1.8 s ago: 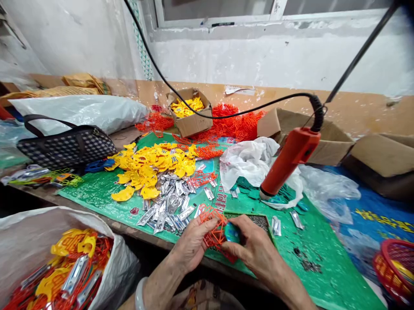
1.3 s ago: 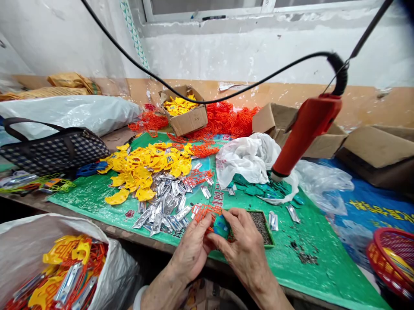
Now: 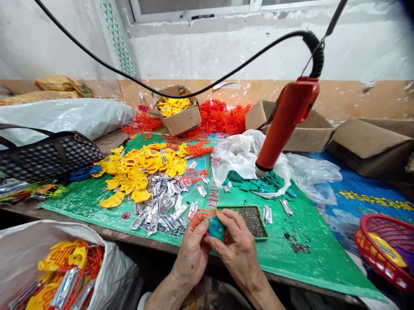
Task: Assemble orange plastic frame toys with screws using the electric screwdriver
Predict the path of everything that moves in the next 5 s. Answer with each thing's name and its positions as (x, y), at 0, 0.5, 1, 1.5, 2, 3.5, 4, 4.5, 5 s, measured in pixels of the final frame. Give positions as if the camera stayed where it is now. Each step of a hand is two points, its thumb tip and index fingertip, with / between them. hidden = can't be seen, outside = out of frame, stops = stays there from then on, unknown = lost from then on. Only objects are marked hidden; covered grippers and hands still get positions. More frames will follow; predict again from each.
orange plastic lattice frame: (206, 220) (209, 228) (210, 240) (206, 245) (214, 251) (212, 247) stops
teal plastic piece: (216, 228) (210, 226) (210, 237) (208, 242) (215, 249) (214, 244) stops
red electric screwdriver: (287, 126) (287, 126) (267, 143) (240, 139) (246, 176) (258, 174) (239, 202) (249, 210) (260, 212)
left hand: (211, 220)/(211, 216) (214, 226)/(211, 215) (213, 236)/(211, 224) (211, 238)/(210, 229) (220, 247)/(220, 243) (218, 244)/(219, 233) (220, 246)/(218, 242) (221, 247)/(219, 244) (224, 246)/(221, 244)
right hand: (211, 233)/(214, 213) (259, 224)/(280, 201) (267, 146)/(271, 123) (220, 165)/(227, 152) (224, 189)/(229, 186) (235, 191)/(241, 178) (228, 221)/(243, 182) (223, 229)/(237, 189) (225, 232)/(233, 199)

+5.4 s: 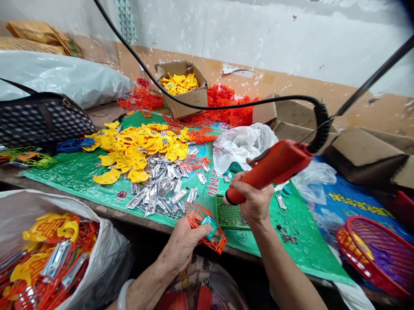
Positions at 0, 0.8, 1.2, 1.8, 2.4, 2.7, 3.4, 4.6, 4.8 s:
teal plastic piece: (209, 226) (207, 223) (206, 222) (206, 222) (207, 223) (207, 223) (205, 218) stops
red electric screwdriver: (267, 171) (258, 172) (293, 170) (309, 187) (307, 189) (312, 196) (281, 185) (299, 191) (293, 191)
left hand: (215, 225)/(214, 222) (212, 221)/(210, 216) (209, 220)/(208, 211) (211, 222)/(210, 214) (211, 222)/(211, 214) (212, 222)/(210, 215) (208, 215)/(210, 207) stops
right hand: (235, 180)/(239, 183) (226, 184)/(229, 185) (247, 186)/(253, 176) (250, 206)/(266, 170) (244, 208)/(261, 178) (241, 210)/(257, 182) (240, 196)/(246, 193) (252, 205)/(264, 177) (245, 209)/(259, 173)

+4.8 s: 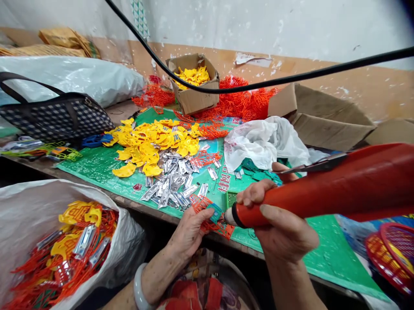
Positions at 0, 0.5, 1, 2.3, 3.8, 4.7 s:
orange plastic lattice frame: (213, 217) (212, 217) (212, 215) (213, 232) (182, 217) (201, 216)
teal plastic piece: (215, 213) (215, 213) (215, 213) (215, 227) (185, 213) (208, 219)
red electric screwdriver: (327, 189) (319, 190) (321, 192) (312, 165) (334, 116) (334, 116)
small silver plate: (203, 190) (203, 190) (203, 190) (203, 190) (201, 211) (202, 231)
left hand: (217, 209)/(218, 202) (218, 210)/(219, 203) (219, 210)/(220, 205) (217, 221)/(217, 220) (190, 218)/(195, 202) (202, 224)/(206, 213)
right hand: (261, 207)/(278, 169) (256, 207)/(273, 171) (255, 211)/(274, 172) (274, 173)/(299, 162) (200, 204)/(200, 201) (204, 223)/(208, 220)

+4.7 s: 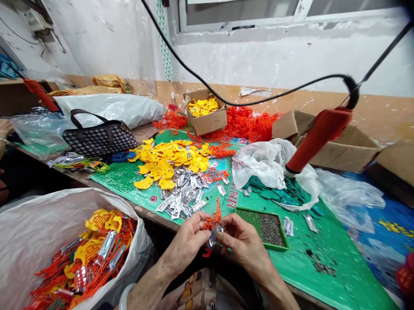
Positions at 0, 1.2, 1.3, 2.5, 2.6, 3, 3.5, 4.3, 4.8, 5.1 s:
orange plastic lattice frame: (212, 226) (228, 222) (228, 221) (228, 218) (229, 217) (224, 214) (216, 205) (213, 202) (205, 207) (207, 202)
left hand: (213, 234)/(216, 223) (221, 248)/(240, 238) (220, 249)/(241, 238) (225, 238)/(237, 229) (226, 235)/(235, 228) (224, 223)/(228, 220) (221, 216)/(218, 212) (216, 214)/(212, 210) (205, 216)/(215, 215) (205, 215)/(216, 214)
right hand: (215, 231)/(218, 231) (236, 245)/(235, 242) (235, 245)/(235, 241) (234, 237)/(231, 235) (232, 236)/(231, 234) (228, 237)/(222, 230) (223, 239)/(217, 224) (210, 233)/(210, 227) (213, 247)/(204, 230) unknown

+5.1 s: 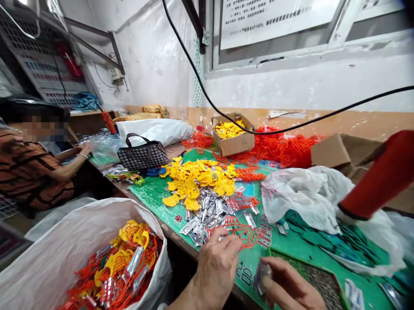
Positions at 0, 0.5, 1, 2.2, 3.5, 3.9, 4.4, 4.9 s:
orange plastic lattice frame: (238, 233) (250, 251) (256, 251) (260, 259) (265, 265) (262, 265) (257, 280) (255, 299)
small silver plate: (245, 281) (253, 267) (260, 274) hidden hidden hidden (266, 301) (263, 294)
left hand: (236, 249)/(249, 251) (250, 258)/(249, 258) (253, 267)/(263, 262) (261, 284)/(274, 288) (248, 281)/(263, 267) (251, 285)/(265, 276) (255, 307)/outside (270, 304)/outside

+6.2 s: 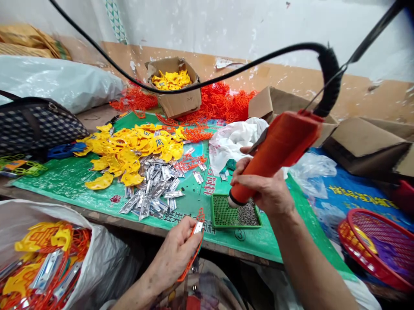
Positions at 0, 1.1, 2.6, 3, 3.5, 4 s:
orange plastic lattice frame: (195, 243) (197, 243) (197, 243) (198, 242) (198, 240) (200, 234)
red electric screwdriver: (275, 158) (263, 176) (280, 177) (282, 178) (307, 182) (271, 175)
small silver plate: (198, 228) (200, 228) (202, 227) (202, 228) (200, 225) (194, 220)
left hand: (201, 229)/(200, 238) (205, 230)/(204, 237) (208, 230)/(207, 233) (208, 231)/(208, 234) (205, 226)/(206, 230) (200, 214)/(198, 218)
right hand: (236, 178)/(243, 156) (229, 188)/(235, 184) (232, 202)/(244, 173) (226, 206)/(239, 170) (239, 201)/(253, 171) (232, 187)/(238, 185)

